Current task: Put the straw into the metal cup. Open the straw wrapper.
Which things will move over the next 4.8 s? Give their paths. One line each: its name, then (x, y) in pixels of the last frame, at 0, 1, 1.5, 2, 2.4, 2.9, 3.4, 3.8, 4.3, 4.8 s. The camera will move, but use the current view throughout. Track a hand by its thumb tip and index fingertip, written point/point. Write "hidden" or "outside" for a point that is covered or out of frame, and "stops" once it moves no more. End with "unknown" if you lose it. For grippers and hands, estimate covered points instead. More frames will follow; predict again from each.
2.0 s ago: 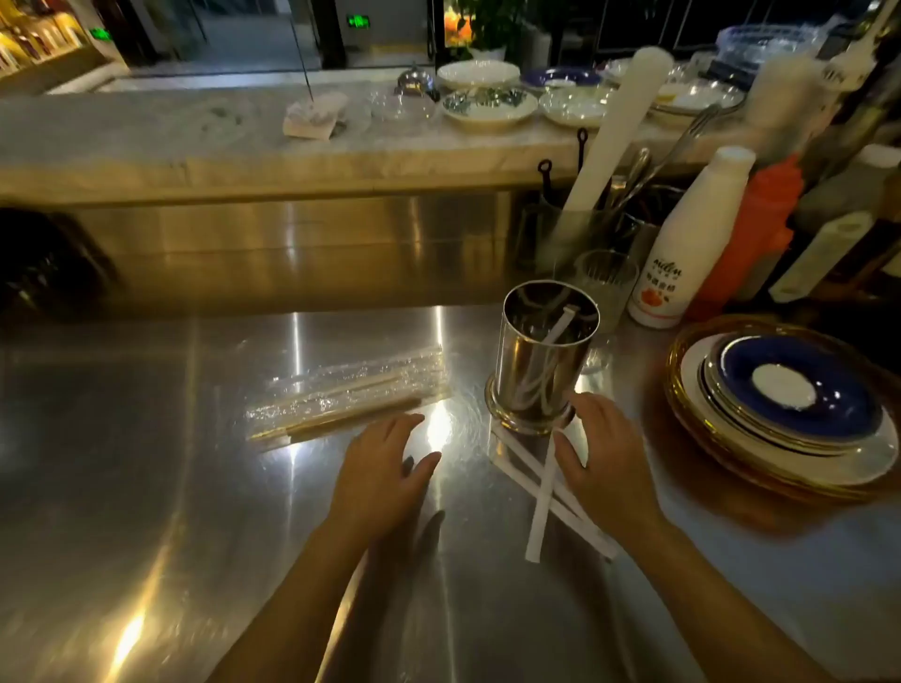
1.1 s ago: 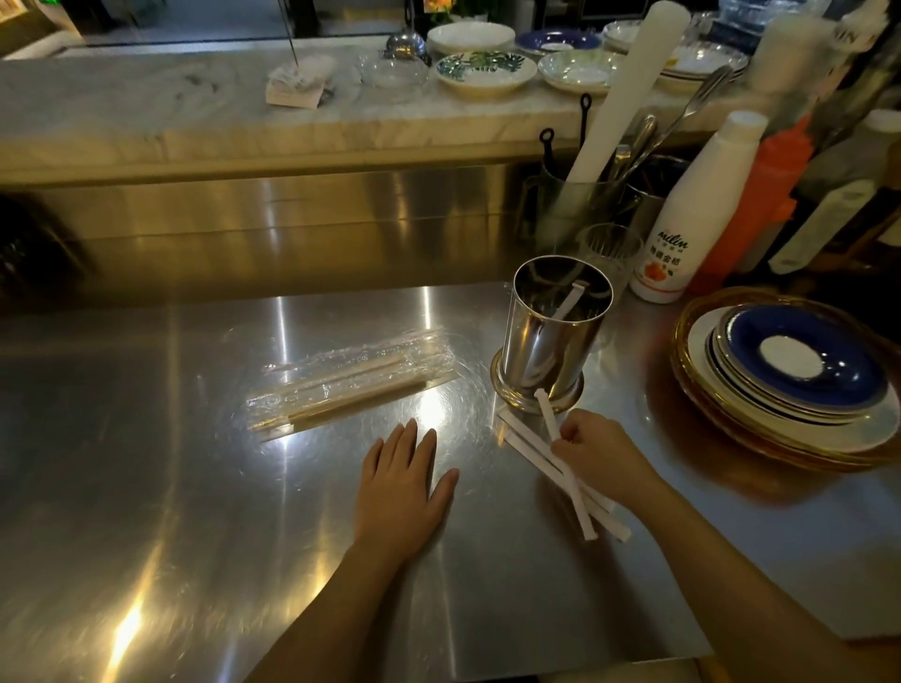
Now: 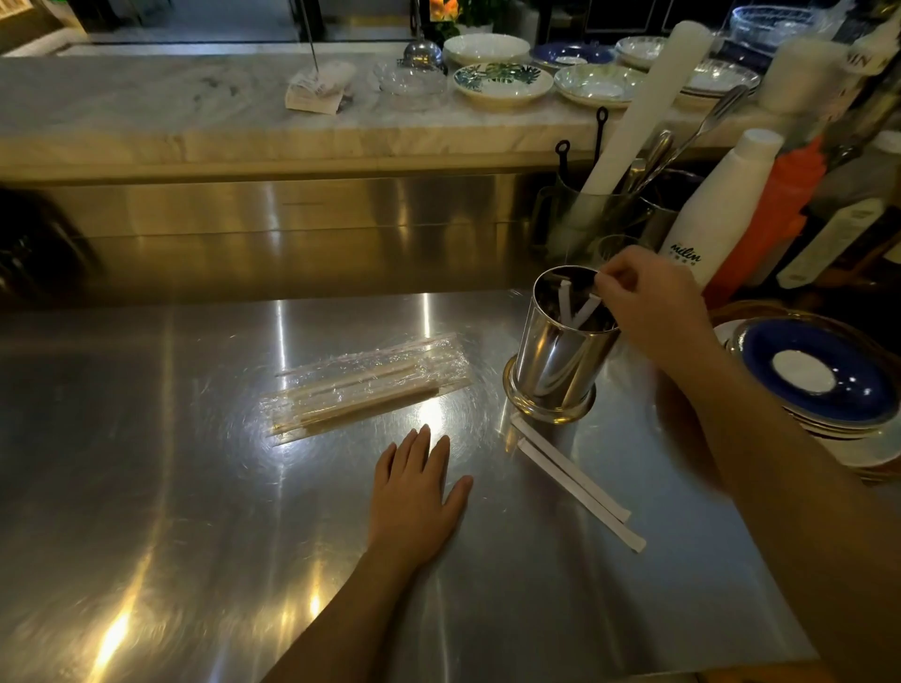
pair of white paper-wrapped straws: (577, 483) (575, 504) (625, 251) (576, 305) hidden hidden hidden hidden hidden hidden
bundle of paper-wrapped straws: (362, 394) (362, 394) (362, 394) (362, 394) (362, 394) (362, 394) (371, 389) (379, 406) (385, 437) (382, 437)
clear plastic straw wrapper: (366, 389) (366, 389) (366, 389) (366, 389) (366, 389) (366, 389) (372, 382) (380, 395) (384, 415) (378, 397)
left hand: (468, 471)/(445, 427) (468, 470)/(445, 431) (468, 470)/(445, 428) (468, 471)/(445, 429) (467, 469)/(445, 429) (393, 392)/(379, 366) (367, 392)/(352, 354) (374, 417)/(365, 382) (380, 446)/(383, 409) (408, 427)/(394, 413)
right hand: (597, 272)/(597, 274) (532, 461)/(527, 436) (610, 240)/(614, 230) (575, 300)/(582, 295) (542, 253)/(542, 245) (436, 316)/(434, 316) (398, 384)/(391, 357) (400, 407)/(400, 382) (403, 407)/(413, 373) (407, 366)/(412, 368)

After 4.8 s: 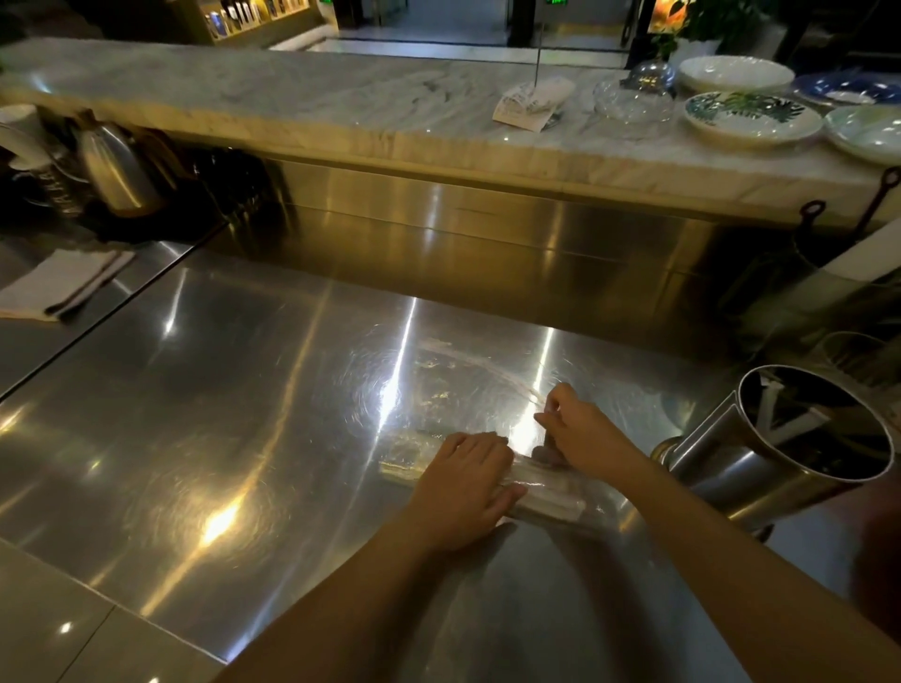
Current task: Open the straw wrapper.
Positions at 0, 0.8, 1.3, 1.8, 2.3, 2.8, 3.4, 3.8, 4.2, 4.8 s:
bundle of paper-wrapped straws: (493, 482) (515, 488) (525, 514) (524, 530) (522, 542) (528, 556) (511, 532) (510, 517) (529, 525) (657, 509)
clear plastic straw wrapper: (500, 437) (515, 420) (525, 421) (526, 415) (545, 407) (566, 426) (538, 403) (525, 394) (538, 363) (575, 354)
left hand: (523, 481)/(511, 458) (524, 503)/(530, 477) (535, 517)/(537, 492) (527, 545)/(540, 502) (518, 553)/(518, 531) (572, 426)/(585, 369) (570, 290)/(557, 290) (693, 375)/(819, 270) (717, 313)/(702, 334) (588, 183)/(569, 178)
right hand: (537, 412)/(542, 416) (550, 397)/(565, 410) (574, 379)/(592, 391) (585, 368)/(607, 381) (618, 340)/(645, 357) (601, 360)/(617, 370) (635, 378)/(701, 270) (644, 358)/(645, 373) (657, 387)/(649, 380) (735, 416)/(736, 422)

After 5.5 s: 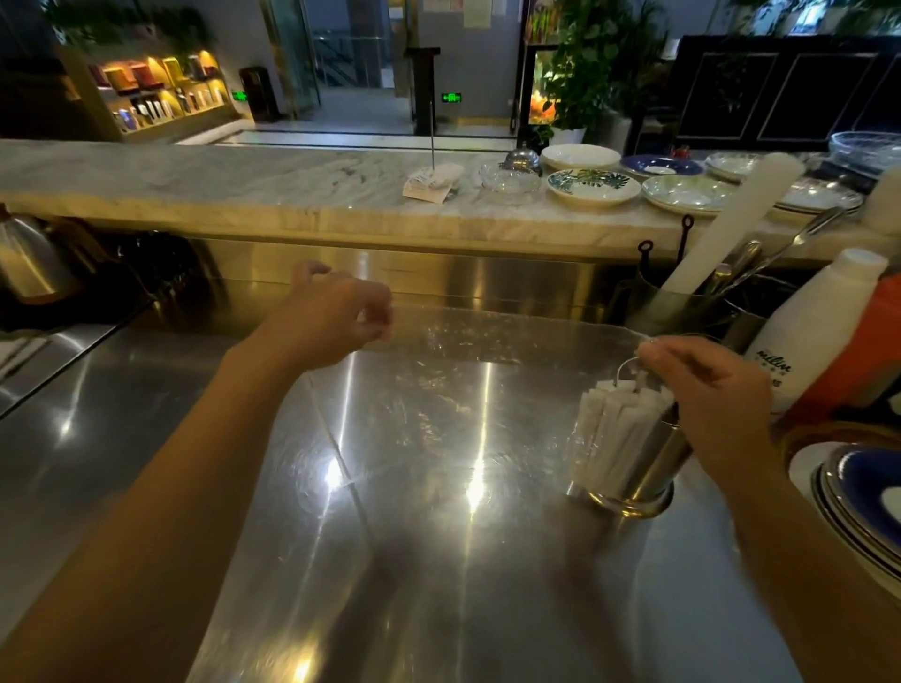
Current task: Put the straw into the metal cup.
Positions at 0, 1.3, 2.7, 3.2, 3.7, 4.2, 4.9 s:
bundle of paper-wrapped straws: (617, 437) (534, 441) (535, 482) (587, 459) (703, 503) outside outside
clear plastic straw wrapper: (479, 401) (495, 395) (497, 414) (551, 371) (679, 362) outside outside
left hand: (391, 318)/(391, 317) (421, 320)/(426, 327) (579, 358)/(577, 344) (631, 306)/(624, 306) (800, 272)/(789, 276) outside outside
right hand: (647, 347)/(642, 334) (654, 351)/(645, 347) (678, 395)/(670, 394) (671, 475)/(668, 465) (824, 538)/(819, 524) outside outside

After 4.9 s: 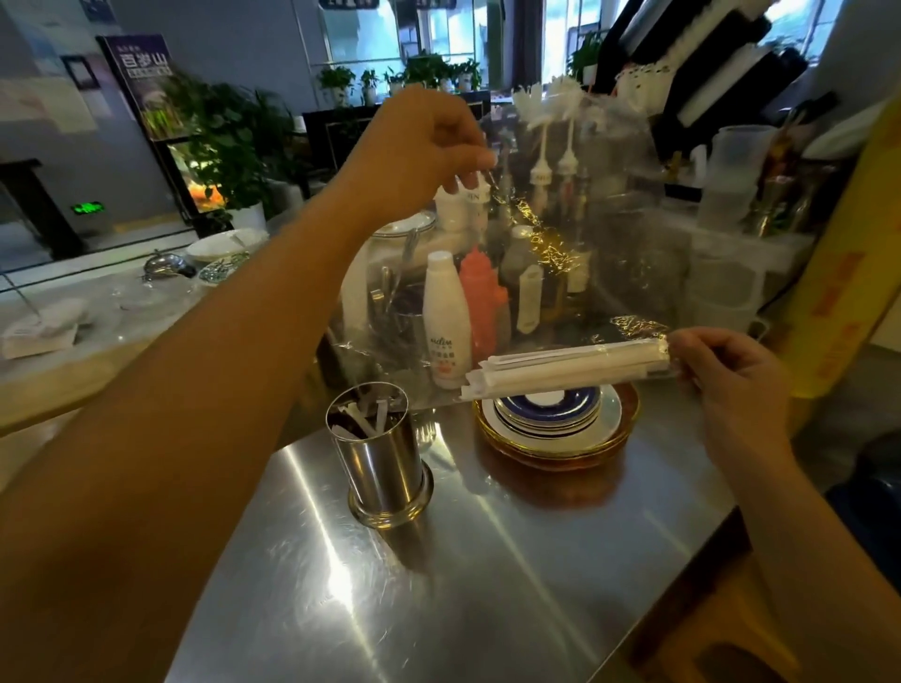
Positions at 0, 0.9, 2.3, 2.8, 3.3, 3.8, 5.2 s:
bundle of paper-wrapped straws: (566, 369) (515, 332) (408, 338) (366, 375) (366, 388) (369, 391) (335, 417)
clear plastic straw wrapper: (514, 260) (417, 253) (308, 280) (276, 283) (277, 301) (289, 306) (219, 302)
left hand: (492, 153)/(482, 157) (345, 179)/(346, 182) (218, 256)/(218, 256) (176, 274)/(175, 279) (194, 294)/(193, 296) (206, 309)/(204, 304) (105, 311)/(116, 317)
right hand: (679, 334)/(678, 328) (595, 257)/(588, 250) (461, 253)/(455, 260) (419, 233)/(416, 249) (421, 251)/(419, 263) (412, 311)/(407, 315) (347, 272)/(341, 272)

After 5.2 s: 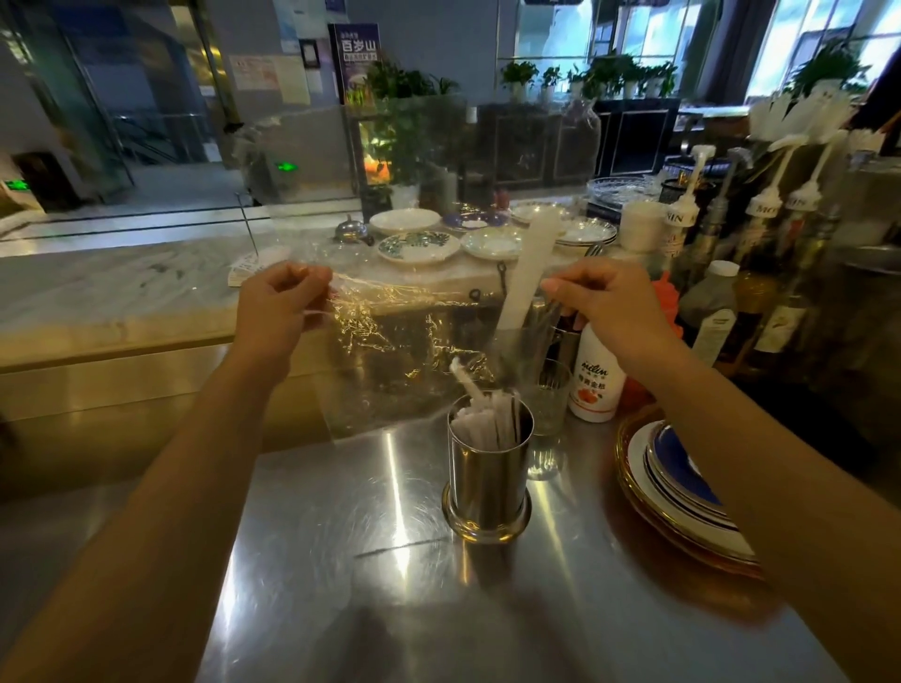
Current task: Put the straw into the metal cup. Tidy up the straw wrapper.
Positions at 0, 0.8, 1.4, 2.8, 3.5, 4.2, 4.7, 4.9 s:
bundle of paper-wrapped straws: (487, 424) (487, 424) (487, 424) (487, 424) (492, 414) (496, 404) (482, 421) (486, 431)
clear plastic straw wrapper: (429, 289) (461, 230) (442, 245) (365, 643) (372, 593) stops
left hand: (324, 271)/(331, 279) (334, 217)/(339, 227) (294, 193)/(297, 204) (258, 599)/(229, 582) (498, 434)/(480, 385) (499, 455)/(499, 410) (388, 449)/(378, 422) (330, 513)/(317, 489)
right hand: (546, 281)/(540, 280) (581, 217)/(578, 240) (585, 188)/(578, 222) (462, 553)/(467, 560) (484, 409)/(473, 381) (505, 421)/(495, 422) (494, 432)/(486, 417) (472, 497)/(462, 488)

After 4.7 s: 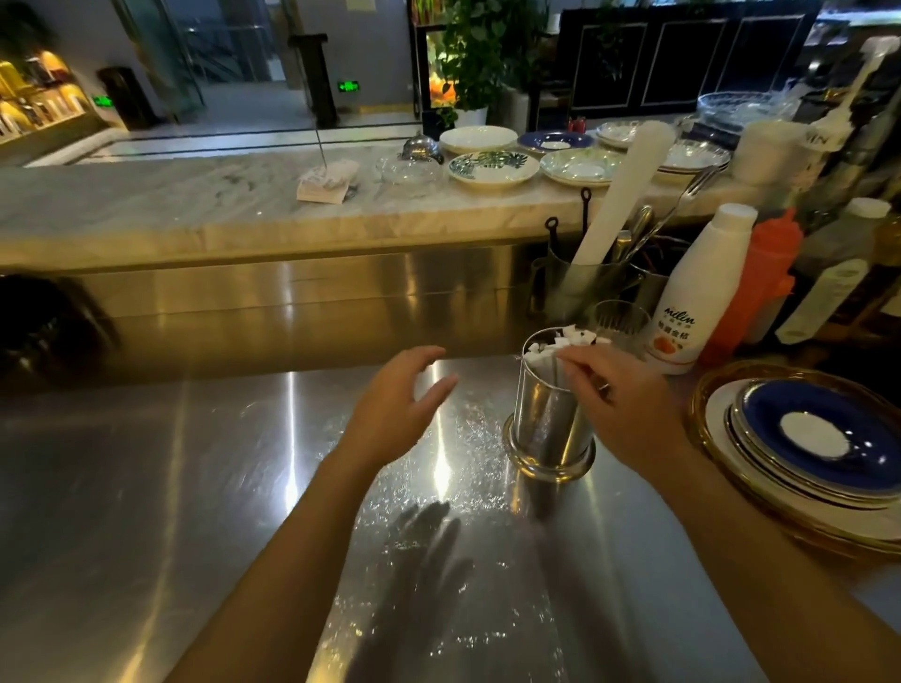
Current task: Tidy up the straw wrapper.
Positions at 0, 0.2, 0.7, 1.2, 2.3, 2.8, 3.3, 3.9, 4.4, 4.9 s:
clear plastic straw wrapper: (436, 556) (436, 556) (419, 575) (398, 564) (397, 518) (407, 504) (382, 408) (401, 429) (419, 423) (434, 489)
left hand: (454, 373)/(445, 346) (392, 428)/(381, 405) (317, 525)/(287, 523) (306, 532)/(300, 523) (289, 484)/(295, 475) (400, 484)/(405, 463) (335, 414)/(347, 414) (343, 430)/(347, 425) (325, 429)/(334, 411) (301, 458)/(323, 459)
right hand: (570, 367)/(562, 351) (536, 431)/(526, 421) (504, 513)/(511, 499) (496, 471)/(502, 447) (515, 443)/(505, 432) (469, 411)/(462, 409) (480, 366)/(491, 320) (473, 424)/(455, 419) (485, 417)/(465, 404) (518, 422)/(496, 429)

